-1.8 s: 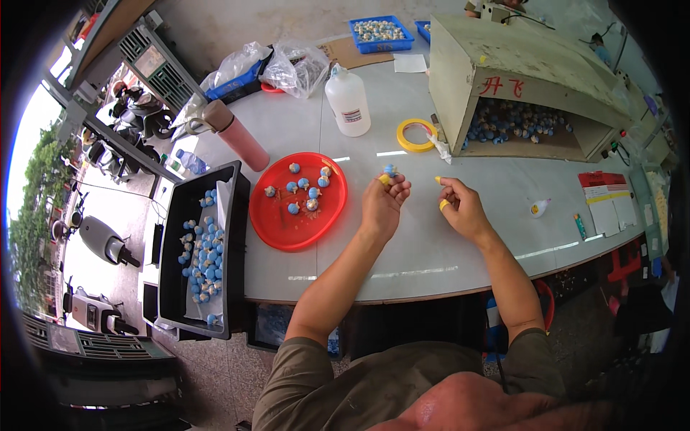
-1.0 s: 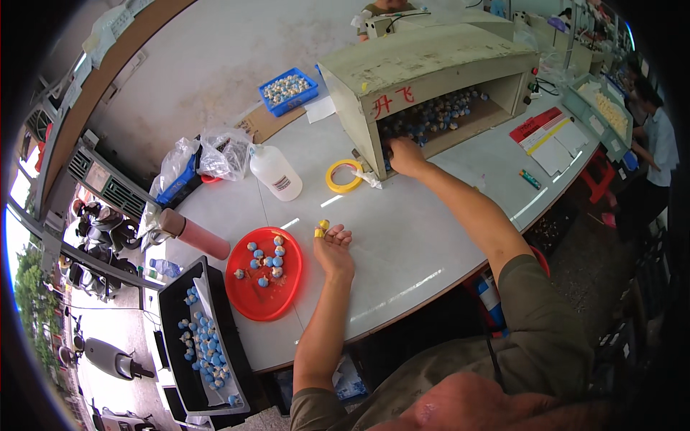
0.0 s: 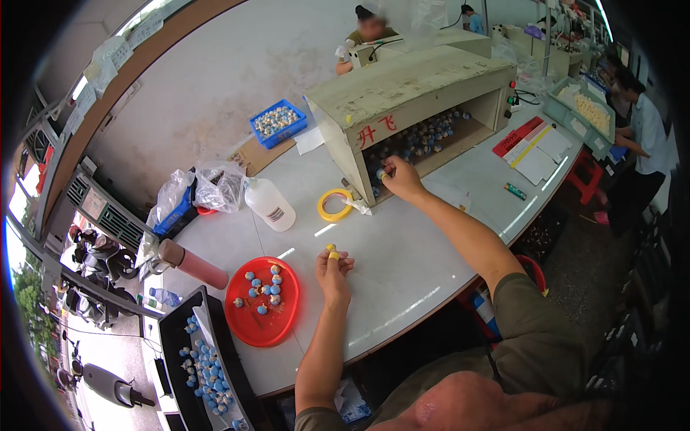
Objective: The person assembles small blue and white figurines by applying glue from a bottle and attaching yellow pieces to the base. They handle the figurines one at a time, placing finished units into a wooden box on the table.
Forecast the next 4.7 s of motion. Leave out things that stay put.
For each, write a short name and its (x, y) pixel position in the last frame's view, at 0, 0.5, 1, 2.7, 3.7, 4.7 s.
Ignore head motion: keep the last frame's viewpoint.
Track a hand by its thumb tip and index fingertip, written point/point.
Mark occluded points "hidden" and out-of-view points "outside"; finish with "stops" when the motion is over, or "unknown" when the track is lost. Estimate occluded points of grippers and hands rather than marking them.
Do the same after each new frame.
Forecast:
blue and white figurine: (382, 175) (357, 258) (375, 258) (387, 273) (385, 272) (378, 263)
small glue bottle: (463, 205) (463, 205) (463, 205) (408, 269) (407, 274) (466, 204)
left hand: (335, 253)/(335, 249) (366, 262)/(353, 251) (375, 263)/(372, 251) (389, 275)/(389, 270) (384, 274)/(386, 269) (376, 267)/(376, 259)
right hand: (381, 180)/(383, 168) (364, 257)/(361, 244) (476, 220)/(491, 199) (404, 271)/(404, 261) (402, 275)/(403, 265) (463, 207)/(465, 197)

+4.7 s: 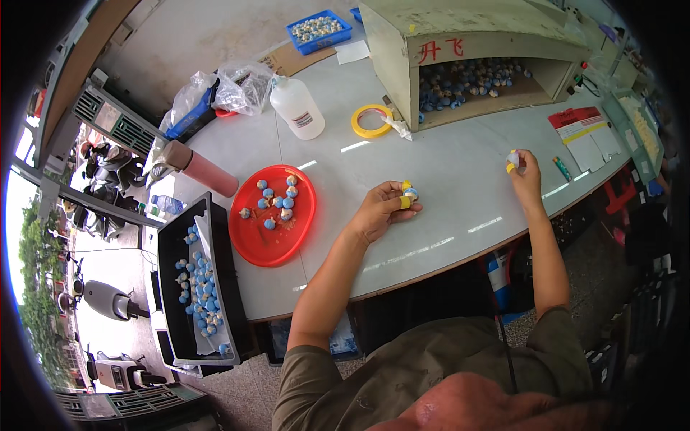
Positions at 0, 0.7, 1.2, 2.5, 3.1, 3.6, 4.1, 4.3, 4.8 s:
blue and white figurine: (411, 195) (403, 188) (393, 181) (396, 180) (402, 180) (405, 183) (407, 184) (406, 184) (399, 186)
small blue cap piece: hidden hidden (416, 167) (404, 176) (406, 178) (406, 183) (408, 183) (407, 184) hidden
left hand: (408, 199)/(409, 189) (404, 191)/(400, 186) (393, 182)/(390, 178) (389, 179)/(391, 176) (398, 184)/(398, 176) (401, 188)/(401, 179) (401, 189)/(403, 181) (402, 189)/(402, 181) (393, 184)/(401, 183)
right hand: (509, 163)/(513, 153) (454, 118)/(450, 106) (424, 161)/(412, 151) (407, 184)/(405, 172) (409, 185)/(408, 173) (409, 188)/(408, 176) (412, 188)/(409, 176) (411, 187)/(408, 177) (402, 183)/(412, 183)

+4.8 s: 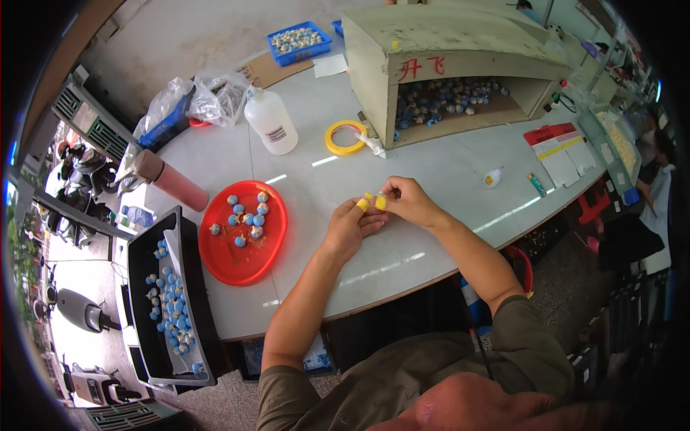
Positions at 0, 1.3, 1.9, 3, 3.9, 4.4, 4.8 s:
left hand: (366, 203)/(374, 201) (360, 201)/(360, 205) (362, 202)/(365, 206) (363, 200)/(366, 204) stops
right hand: (375, 201)/(384, 201) (367, 198)/(367, 201) (369, 197)/(373, 201) stops

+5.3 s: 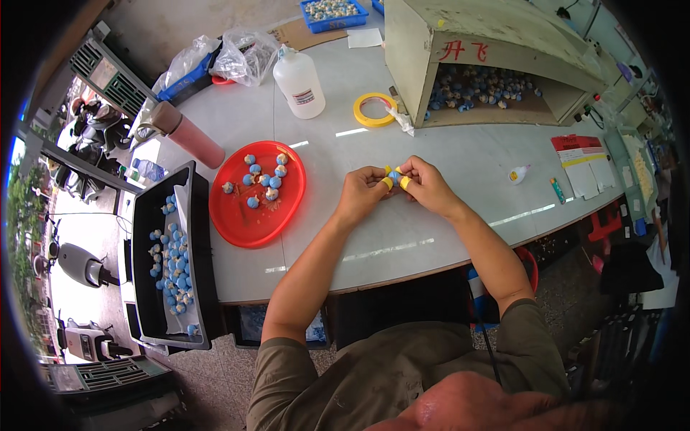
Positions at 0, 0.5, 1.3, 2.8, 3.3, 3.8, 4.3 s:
blue and white figurine: (395, 177) (394, 178) (394, 177) (285, 159) (293, 185) stops
small blue cap piece: (395, 177) (394, 178) (394, 177) (285, 159) (293, 185) stops
left hand: (389, 179)/(391, 176) (389, 182)/(389, 177) (388, 180)/(390, 176) (279, 164)/(296, 148) (342, 156)/(353, 153) (388, 181)/(390, 174) (390, 182)/(390, 174)
right hand: (400, 180)/(400, 177) (401, 183)/(401, 179) (401, 177)/(400, 176) (450, 139)/(451, 132) (455, 110)/(459, 98) (406, 196)/(405, 168) (509, 171)/(524, 168)

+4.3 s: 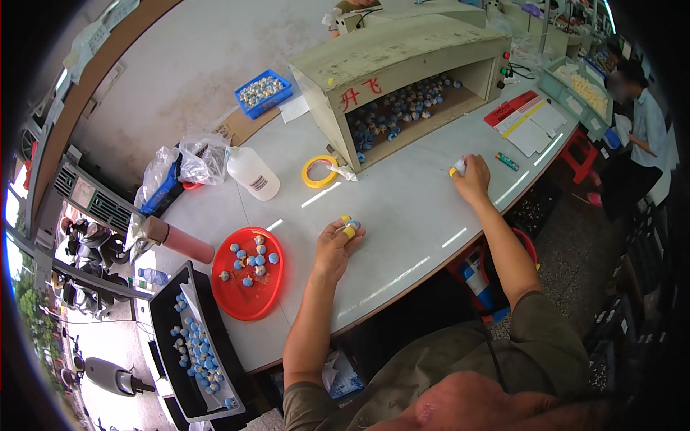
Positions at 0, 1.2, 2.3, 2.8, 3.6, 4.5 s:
small glue bottle: (459, 167) (394, 239) (392, 246) (391, 246) (466, 165) (460, 167)
blue and white figurine: (354, 225) (374, 245) (370, 241) (370, 241) (361, 228) (352, 224)
left hand: (350, 228)/(349, 221) (371, 249)/(374, 240) (370, 241)/(372, 238) (369, 241)/(370, 238) (355, 232)/(357, 225) (353, 226)/(350, 221)
right hand: (455, 170)/(467, 159) (387, 243)/(387, 233) (385, 247)/(386, 237) (385, 247)/(386, 237) (464, 170)/(469, 160) (380, 152)/(375, 147)

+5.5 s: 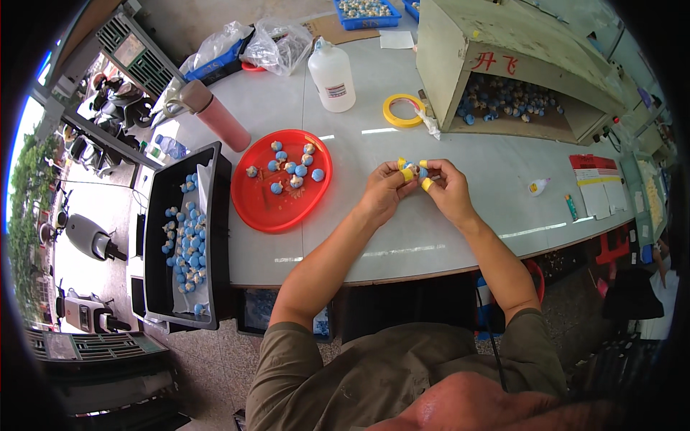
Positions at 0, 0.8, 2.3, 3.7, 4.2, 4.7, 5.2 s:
blue and white figurine: (412, 169) (423, 176) (411, 182) (423, 190) (422, 190) (421, 177) (418, 173)
left hand: (408, 169)/(407, 165) (417, 178)/(418, 172) (408, 174)/(418, 179) (419, 178)/(421, 183) (419, 178)/(421, 183) (416, 173)/(416, 174) (412, 174)/(413, 172)
right hand: (424, 181)/(424, 166) (429, 183)/(427, 170) (420, 173)/(424, 183) (427, 174)/(430, 184) (427, 172)/(430, 184) (431, 167)/(430, 174) (427, 177)/(423, 172)

